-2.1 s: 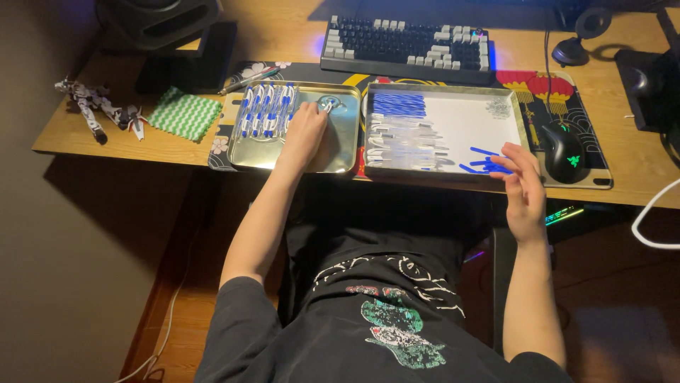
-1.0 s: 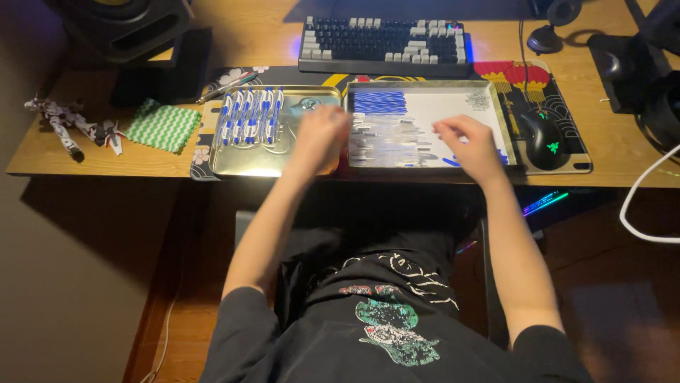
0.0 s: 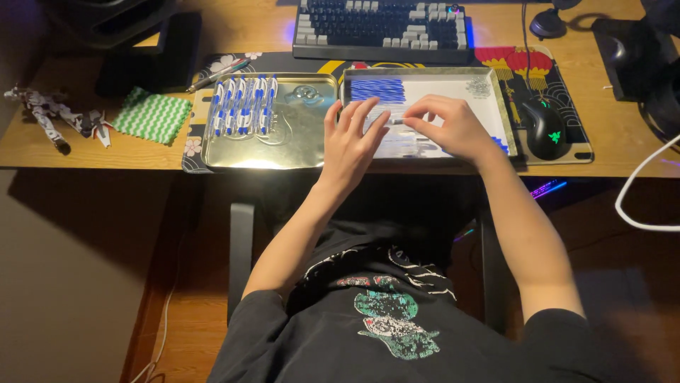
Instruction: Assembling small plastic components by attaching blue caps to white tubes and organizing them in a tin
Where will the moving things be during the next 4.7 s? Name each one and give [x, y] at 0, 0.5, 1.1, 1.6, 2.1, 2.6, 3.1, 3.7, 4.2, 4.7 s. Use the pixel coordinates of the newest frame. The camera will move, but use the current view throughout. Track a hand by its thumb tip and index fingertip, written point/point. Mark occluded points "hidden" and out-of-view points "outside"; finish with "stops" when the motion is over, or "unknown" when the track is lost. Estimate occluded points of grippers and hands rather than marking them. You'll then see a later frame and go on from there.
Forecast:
clear pen barrel with white clip: [391, 122] [378, 126] [371, 129] [370, 123] [371, 128] [377, 131] [377, 132] [371, 131] [363, 131] [359, 133]
small metal spring: hidden hidden hidden hidden [407, 108] [397, 121] hidden hidden hidden hidden
left hand: [384, 123]/[387, 113] [375, 129]/[373, 132] [370, 131]/[367, 129] [377, 138]/[369, 120] [377, 136]/[374, 109] [381, 134]/[381, 110] [383, 136]/[382, 113] [376, 137]/[371, 113] [372, 139]/[367, 115] [374, 136]/[366, 128]
right hand: [406, 122]/[404, 117] [480, 97]/[479, 97] [469, 109]/[473, 112] [452, 99]/[459, 95] [413, 114]/[408, 103] [404, 122]/[399, 116] [399, 124]/[394, 122] [391, 95]/[391, 86] [394, 91]/[399, 90] [421, 77]/[417, 69]

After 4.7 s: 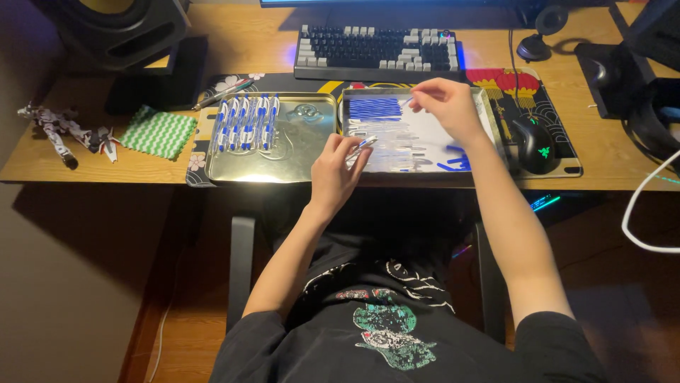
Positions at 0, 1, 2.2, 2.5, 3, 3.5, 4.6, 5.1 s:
clear pen barrel with white clip: [358, 148] [364, 147] [364, 149] [369, 151] [371, 152] [372, 152] [389, 163] [379, 178]
thin blue ink refill: [405, 103] [411, 122] hidden hidden hidden hidden hidden hidden
blue pen cap: hidden hidden [447, 121] [428, 126] [406, 138] [402, 143] [414, 161] [404, 170]
left hand: [372, 151]/[364, 144] [377, 149]/[372, 143] [378, 152]/[372, 146] [383, 151]/[378, 146] [385, 153]/[382, 148] [385, 152]/[383, 148] [398, 166]/[399, 161] [381, 183]/[388, 170]
right hand: [415, 97]/[412, 89] [444, 100]/[441, 96] [448, 126]/[446, 113] [432, 120]/[434, 110] [414, 134]/[416, 122] [411, 138]/[414, 133] [428, 164]/[430, 95] [471, 171]/[458, 128]

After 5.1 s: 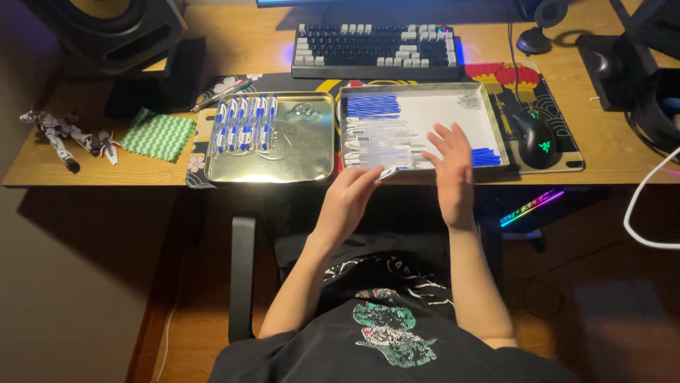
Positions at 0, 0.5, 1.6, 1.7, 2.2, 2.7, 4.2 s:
clear pen barrel with white clip: [376, 178] [381, 197] [392, 200] [390, 198] [301, 165] [291, 165] [272, 121]
blue pen cap: [402, 169] [408, 193] hidden hidden [301, 148] hidden hidden
left hand: [379, 182]/[386, 170] [386, 197]/[387, 191] [394, 202]/[399, 194] [393, 200]/[395, 191] [307, 168]/[301, 159] [302, 158]/[294, 158] [284, 127]/[277, 131]
right hand: [468, 169]/[455, 125] [447, 175]/[424, 155] [400, 209]/[416, 154] [409, 208]/[421, 151] [411, 186]/[430, 147] [410, 185]/[429, 147] [414, 180]/[438, 146]

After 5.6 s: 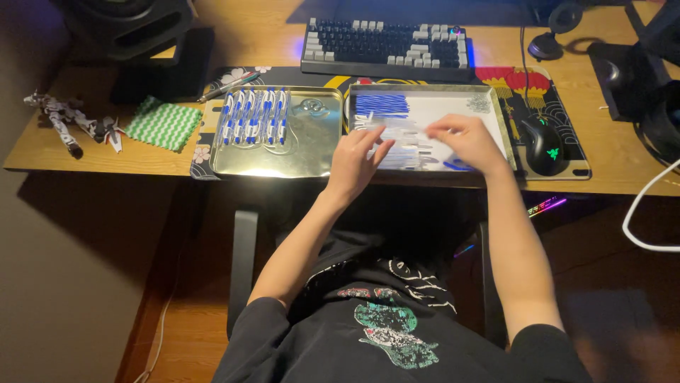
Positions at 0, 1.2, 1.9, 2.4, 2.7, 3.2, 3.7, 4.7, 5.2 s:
clear pen barrel with white clip: [409, 134] [388, 200] [387, 188] [394, 195] [398, 197] [391, 196] [389, 192] [380, 184] [379, 185]
small metal spring: hidden hidden [493, 87] [493, 91] [492, 93] [412, 187] hidden hidden hidden
left hand: [391, 143]/[388, 131] [391, 195]/[405, 181] [390, 193]/[389, 190] [396, 203]/[397, 202] [398, 204]/[403, 196] [390, 206]/[392, 191] [389, 203]/[392, 189] [384, 191]/[386, 179] [383, 192]/[385, 179]
right hand: [429, 135]/[423, 129] [470, 118]/[466, 118] [494, 91]/[495, 80] [485, 100]/[480, 90] [498, 94]/[500, 85] [419, 189]/[415, 179] [414, 188]/[409, 180] [409, 116]/[411, 107] [411, 108]/[410, 102]

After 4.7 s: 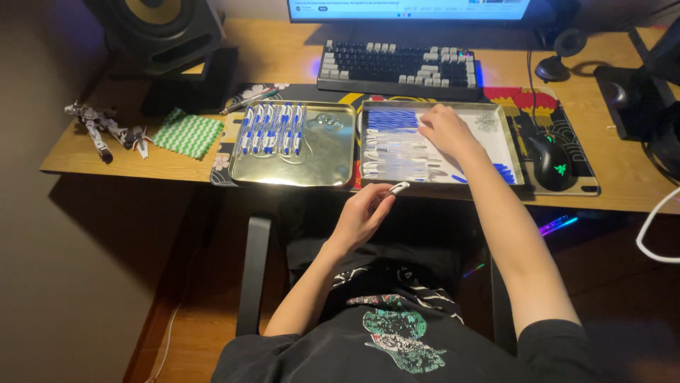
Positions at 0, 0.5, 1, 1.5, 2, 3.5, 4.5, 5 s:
clear pen barrel with white clip: [390, 193] [389, 194] [390, 197] [400, 213] [394, 208] [392, 199] [392, 212] [388, 209]
thin blue ink refill: hidden [402, 117] [466, 155] [444, 190] [424, 196] hidden hidden hidden
left hand: [393, 200]/[396, 188] [393, 200]/[395, 189] [392, 208]/[401, 186] [401, 219]/[417, 200] [400, 216]/[414, 195] [396, 206]/[402, 190] [409, 212]/[414, 202] [403, 207]/[406, 198]
right hand: [419, 131]/[421, 123] [421, 123]/[420, 118] [507, 141]/[506, 140] [478, 171]/[480, 170] [448, 184]/[451, 181] [480, 161]/[478, 163] [422, 194]/[427, 184] [411, 201]/[416, 192]

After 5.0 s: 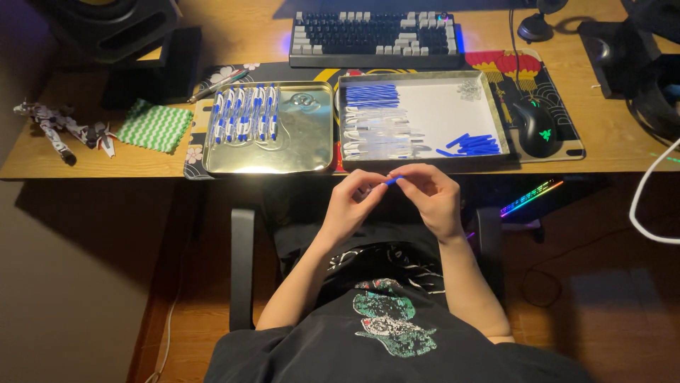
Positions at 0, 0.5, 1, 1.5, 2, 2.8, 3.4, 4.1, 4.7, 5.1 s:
clear pen barrel with white clip: [370, 190] [369, 191] [371, 188] [381, 192] [364, 176] [383, 190] [384, 196] [312, 128] [287, 101] [281, 99]
blue pen cap: [392, 181] [395, 179] [398, 177] [406, 192] [388, 168] [408, 188] hidden hidden hidden hidden
left hand: [385, 187]/[388, 178] [386, 188]/[386, 180] [380, 192]/[380, 175] [383, 191]/[386, 191] [370, 179]/[368, 176] [390, 192]/[386, 189] [390, 195]/[386, 193] [308, 142]/[317, 128] [291, 111]/[292, 110] [282, 107]/[284, 107]
right hand: [393, 181]/[397, 171] [400, 176]/[402, 167] [396, 177]/[398, 168] [409, 203]/[435, 137] [436, 182]/[457, 131] [419, 187]/[422, 144] [397, 194]/[398, 153] [432, 165]/[441, 137] [432, 165]/[439, 141] [445, 158]/[447, 141]

